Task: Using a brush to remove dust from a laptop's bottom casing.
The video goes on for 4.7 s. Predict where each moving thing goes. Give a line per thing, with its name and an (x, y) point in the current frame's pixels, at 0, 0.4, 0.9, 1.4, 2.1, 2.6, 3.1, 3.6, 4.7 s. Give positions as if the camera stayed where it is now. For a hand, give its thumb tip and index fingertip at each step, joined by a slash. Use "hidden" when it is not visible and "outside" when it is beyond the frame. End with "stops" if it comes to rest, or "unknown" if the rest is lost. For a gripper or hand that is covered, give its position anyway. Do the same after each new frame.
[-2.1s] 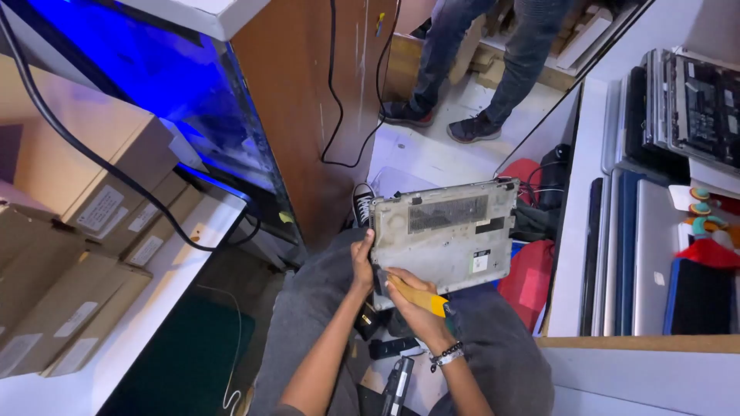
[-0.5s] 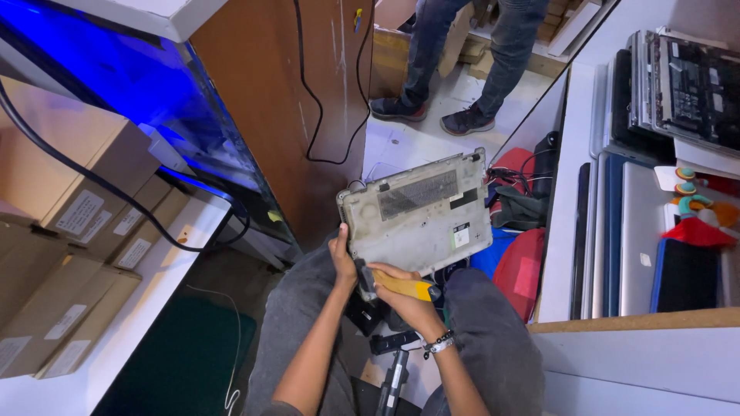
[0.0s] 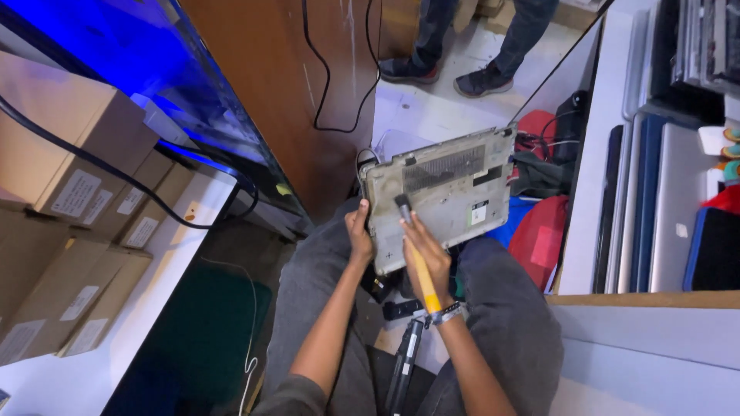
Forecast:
silver laptop bottom casing: (439, 199) (437, 195) (437, 195) (443, 198) (440, 195) (441, 194) (436, 186) (431, 176) (429, 171)
yellow-handled paintbrush: (419, 261) (416, 266) (417, 259) (414, 253) (420, 249) (422, 254) (421, 264) (522, 230) (519, 232)
left hand: (364, 201)/(369, 225) (363, 200)/(368, 223) (364, 200)/(368, 223) (373, 201)/(374, 225) (370, 198)/(371, 224) (365, 199)/(370, 217) (347, 192)/(353, 210) (343, 185)/(362, 205) (335, 185)/(355, 206)
right hand: (406, 237)/(400, 222) (395, 248)/(396, 227) (392, 256)/(388, 234) (401, 241)/(405, 225) (403, 245)/(404, 230) (398, 239)/(398, 220) (405, 277)/(398, 264) (495, 219)/(501, 212) (503, 223)/(497, 218)

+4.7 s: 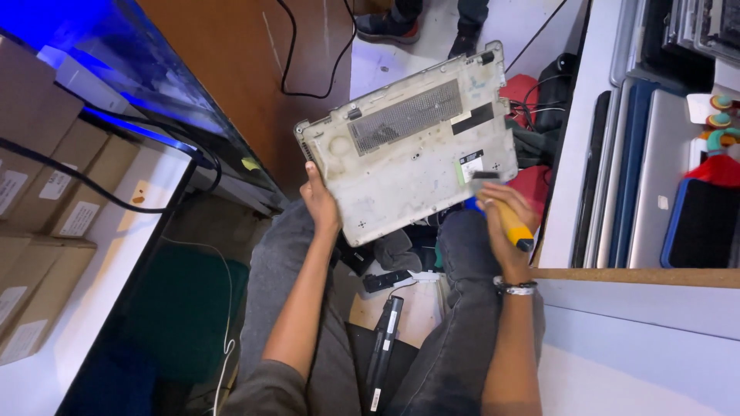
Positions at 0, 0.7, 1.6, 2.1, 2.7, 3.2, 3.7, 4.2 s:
silver laptop bottom casing: (408, 146) (408, 147) (403, 159) (406, 157) (420, 166) (417, 170) stops
yellow-handled paintbrush: (502, 209) (468, 205) (383, 224) (400, 227) (532, 193) (495, 186) (516, 181) (520, 182)
left hand: (308, 164)/(332, 187) (310, 164)/(332, 185) (326, 168)/(337, 199) (318, 165)/(333, 193) stops
right hand: (486, 200)/(479, 194) (454, 191)/(463, 182) (371, 220)/(374, 205) (382, 215)/(381, 210) (525, 173)/(530, 174) (484, 172)/(486, 171) (506, 164)/(506, 163) (512, 166)/(514, 165)

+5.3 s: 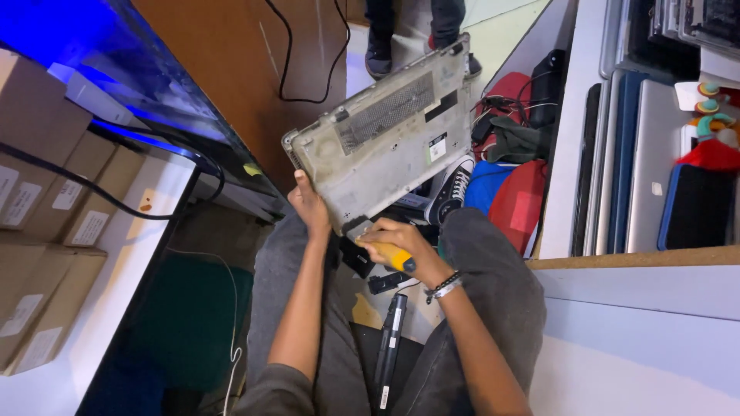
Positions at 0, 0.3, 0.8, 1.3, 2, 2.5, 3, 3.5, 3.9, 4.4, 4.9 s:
silver laptop bottom casing: (385, 139) (395, 138) (393, 136) (395, 138) (393, 146) (402, 144) (426, 178) (432, 176) (416, 175) (398, 162) (393, 156)
yellow-handled paintbrush: (382, 246) (463, 201) (453, 206) (456, 205) (371, 239) (516, 180) (541, 189) (538, 196) (523, 193) (498, 191) (510, 192)
left hand: (296, 172)/(317, 197) (298, 173)/(320, 197) (296, 176)/(322, 197) (301, 175)/(325, 198) (310, 177)/(324, 206) (300, 176)/(321, 202) (312, 170)/(326, 197) (319, 165)/(344, 184) (308, 164)/(328, 183) (298, 162)/(316, 188) (294, 162)/(317, 177)
right hand: (365, 247)/(362, 245) (450, 199)/(447, 193) (439, 205)/(432, 198) (442, 204)/(434, 199) (357, 241)/(352, 241) (504, 172)/(499, 169) (522, 172)/(534, 155) (531, 170)/(541, 170) (515, 174)/(516, 162) (496, 178)/(492, 178) (509, 179)/(500, 184)

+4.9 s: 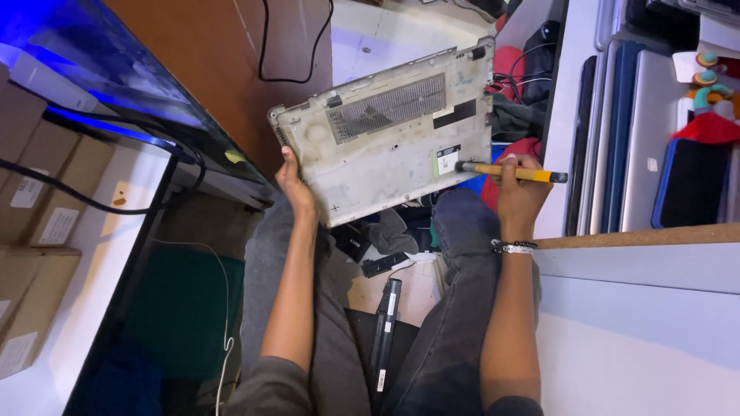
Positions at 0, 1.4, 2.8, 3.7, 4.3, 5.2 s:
silver laptop bottom casing: (387, 135) (384, 109) (377, 135) (375, 145) (365, 139) (380, 141)
yellow-handled paintbrush: (511, 172) (471, 179) (474, 176) (481, 173) (484, 170) (429, 169)
left hand: (282, 145)/(307, 160) (270, 174)/(292, 172) (272, 156)/(296, 176) (284, 150)/(305, 171) (276, 154)/(298, 166) (295, 155)/(315, 176)
right hand: (510, 158)/(501, 163) (464, 172)/(464, 165) (463, 174)/(459, 159) (471, 174)/(466, 154) (475, 171)/(465, 162) (421, 172)/(410, 164)

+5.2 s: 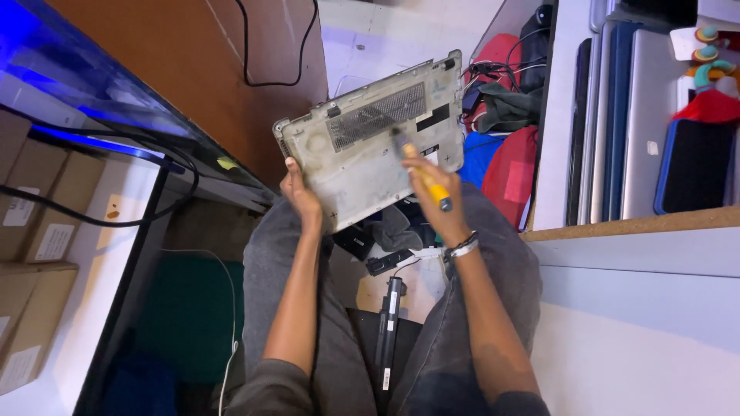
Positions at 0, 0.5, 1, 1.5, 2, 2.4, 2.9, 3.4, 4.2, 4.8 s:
silver laptop bottom casing: (373, 142) (381, 141) (398, 151) (419, 171) (419, 177) (428, 176) (417, 170) (420, 174) (423, 167) (420, 163)
yellow-handled paintbrush: (422, 170) (453, 161) (424, 170) (373, 201) (369, 188) (388, 100) (381, 150) (368, 159) (375, 148) (413, 120)
left hand: (288, 161)/(309, 181) (290, 159)/(313, 168) (301, 160)/(322, 174) (314, 158)/(326, 163) (303, 158)/(311, 166) (320, 154)/(330, 152) (328, 159)/(342, 168) (322, 147)/(333, 158) (327, 154)/(339, 166) (329, 165)/(351, 173)
right hand: (415, 173)/(403, 166) (445, 163)/(437, 151) (416, 172)/(415, 156) (358, 205)/(351, 190) (356, 194)/(349, 179) (383, 99)/(384, 74) (373, 143)/(371, 130) (362, 163)/(356, 164) (370, 153)/(365, 145) (411, 117)/(407, 109)

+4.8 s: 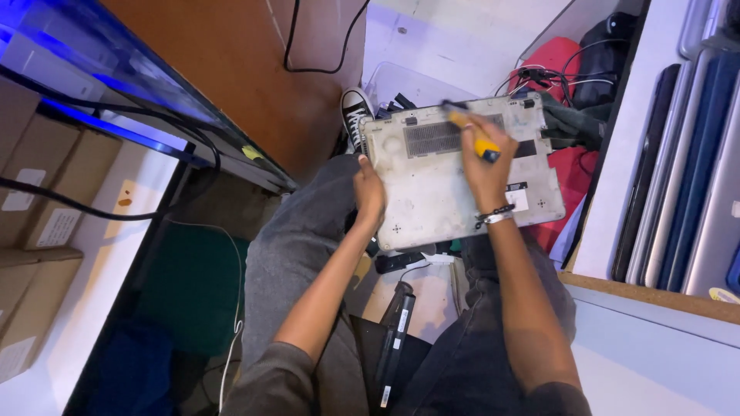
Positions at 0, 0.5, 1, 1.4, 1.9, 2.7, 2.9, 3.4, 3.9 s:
silver laptop bottom casing: (460, 173) (463, 168) (474, 174) (464, 178) (477, 175) (482, 190) (482, 197) (485, 195) (483, 180)
yellow-handled paintbrush: (471, 131) (521, 122) (446, 142) (392, 161) (403, 154) (411, 157) (438, 138) (418, 155) (449, 139)
left hand: (362, 161)/(383, 172) (362, 160)/(379, 170) (367, 161)/(382, 172) (368, 162)/(383, 170) (367, 161)/(381, 169) (375, 165)/(389, 176) (377, 165)/(391, 176) (380, 166)/(394, 176) (373, 162)/(389, 170)
right hand: (469, 128)/(467, 117) (515, 121)/(521, 100) (435, 143)/(435, 123) (386, 165)/(381, 145) (397, 160)/(393, 141) (402, 165)/(398, 153) (425, 146)/(422, 136) (409, 157)/(405, 151) (439, 143)/(434, 136)

